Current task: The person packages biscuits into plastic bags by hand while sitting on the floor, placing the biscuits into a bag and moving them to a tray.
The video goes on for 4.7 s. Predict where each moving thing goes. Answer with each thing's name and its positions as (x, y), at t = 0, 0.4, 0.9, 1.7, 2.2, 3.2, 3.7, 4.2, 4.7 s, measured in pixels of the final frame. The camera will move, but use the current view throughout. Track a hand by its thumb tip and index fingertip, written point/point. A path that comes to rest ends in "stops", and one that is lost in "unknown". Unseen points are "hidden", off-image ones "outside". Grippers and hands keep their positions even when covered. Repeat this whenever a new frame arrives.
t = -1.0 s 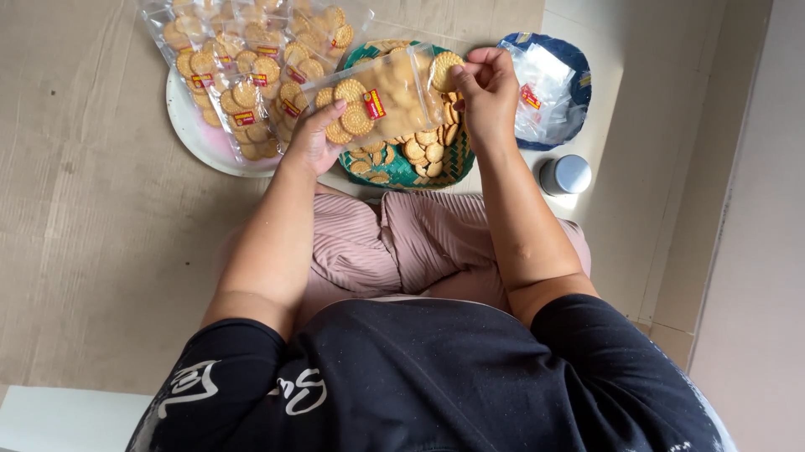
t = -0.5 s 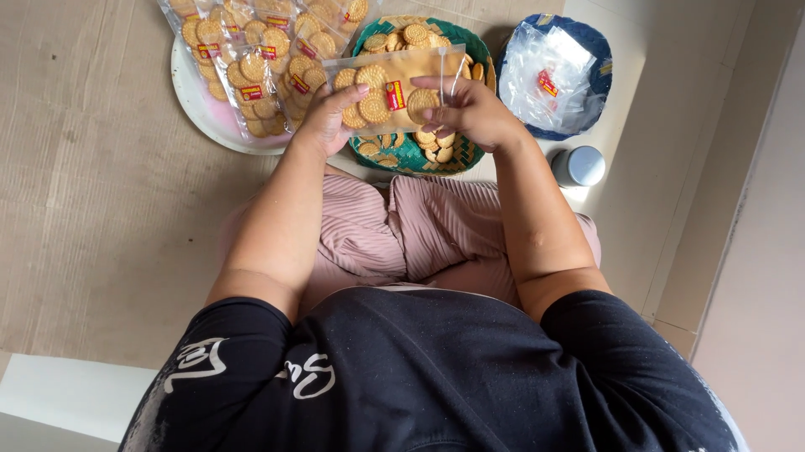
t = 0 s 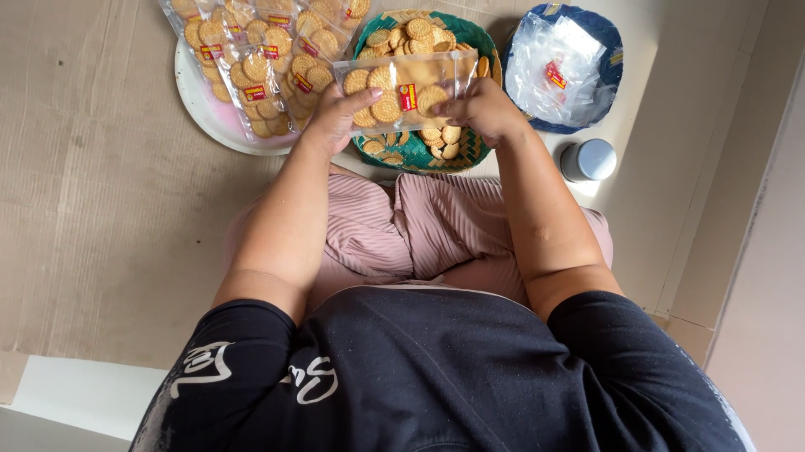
clear plastic biscuit bag with red label: (405, 93) (404, 96) (415, 117) (336, 40) (364, 64) (396, 111) (402, 115) (398, 118) (400, 122)
round golden biscuit: (431, 102) (415, 86) (419, 106) (319, 25) (350, 59) (387, 109) (392, 115) stops
round golden biscuit: hidden hidden hidden hidden hidden (460, 48) (449, 56) (432, 90) (424, 116)
left hand: (376, 95)/(376, 85) (378, 97)/(380, 82) (373, 109)/(396, 122) (329, 61)/(331, 51) (364, 98)/(365, 76) (392, 137)/(396, 119) (394, 141)/(399, 126) (395, 134)/(396, 124) (396, 134)/(401, 127)
right hand: (444, 110)/(439, 100) (435, 102)/(426, 93) (437, 112)/(436, 109) (485, 38)/(480, 44) (468, 115)/(467, 110) (472, 53)/(474, 39) (453, 62)/(465, 43) (435, 85)/(432, 76) (430, 117)/(423, 107)

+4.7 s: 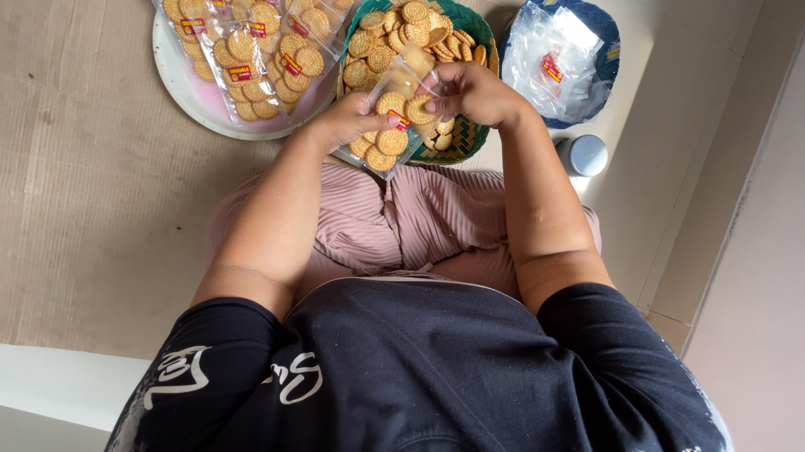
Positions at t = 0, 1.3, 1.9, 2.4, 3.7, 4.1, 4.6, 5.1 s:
clear plastic biscuit bag with red label: (396, 113) (402, 116) (399, 112) (338, 57) (373, 89) (393, 105) (389, 117) (388, 122)
round golden biscuit: (421, 108) (416, 124) (413, 116) hidden hidden hidden hidden hidden
round golden biscuit: hidden hidden hidden hidden (461, 36) (444, 45) (417, 78) (409, 107)
left hand: (392, 125)/(397, 119) (392, 143)/(403, 102) (398, 126)/(404, 101) (338, 58)/(322, 29) (370, 101)/(378, 77) (384, 128)/(399, 101) (386, 131)/(400, 112) (384, 135)/(386, 107)
right hand: (428, 109)/(420, 98) (431, 120)/(423, 115) (422, 104)/(404, 90) (441, 73)/(436, 68) (465, 45)/(464, 39) (454, 51)/(459, 29) (424, 79)/(433, 69) (431, 116)/(428, 99)

